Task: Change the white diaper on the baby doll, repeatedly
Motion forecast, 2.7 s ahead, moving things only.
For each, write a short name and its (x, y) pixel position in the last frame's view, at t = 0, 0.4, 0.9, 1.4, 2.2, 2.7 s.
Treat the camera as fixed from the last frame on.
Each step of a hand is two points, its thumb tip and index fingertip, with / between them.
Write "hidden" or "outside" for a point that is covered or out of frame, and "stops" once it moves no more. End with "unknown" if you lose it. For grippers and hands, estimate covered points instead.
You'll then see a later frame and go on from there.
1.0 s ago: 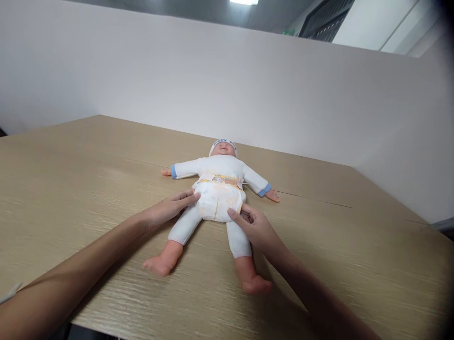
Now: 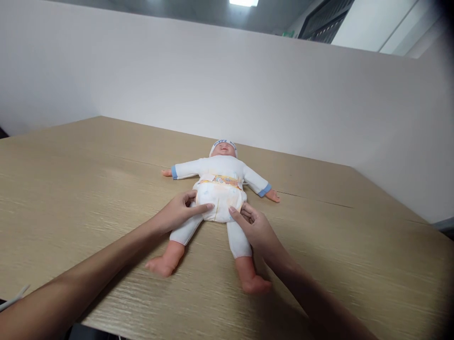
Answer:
left hand: (213, 203)/(213, 201) (216, 207)/(214, 211) (207, 223)/(208, 206) (208, 219)/(214, 208) (203, 197)/(206, 200) (197, 198)/(199, 197)
right hand: (228, 206)/(226, 207) (222, 208)/(220, 205) (220, 222)/(225, 217) (222, 220)/(224, 214) (231, 208)/(231, 210) (234, 209)/(242, 203)

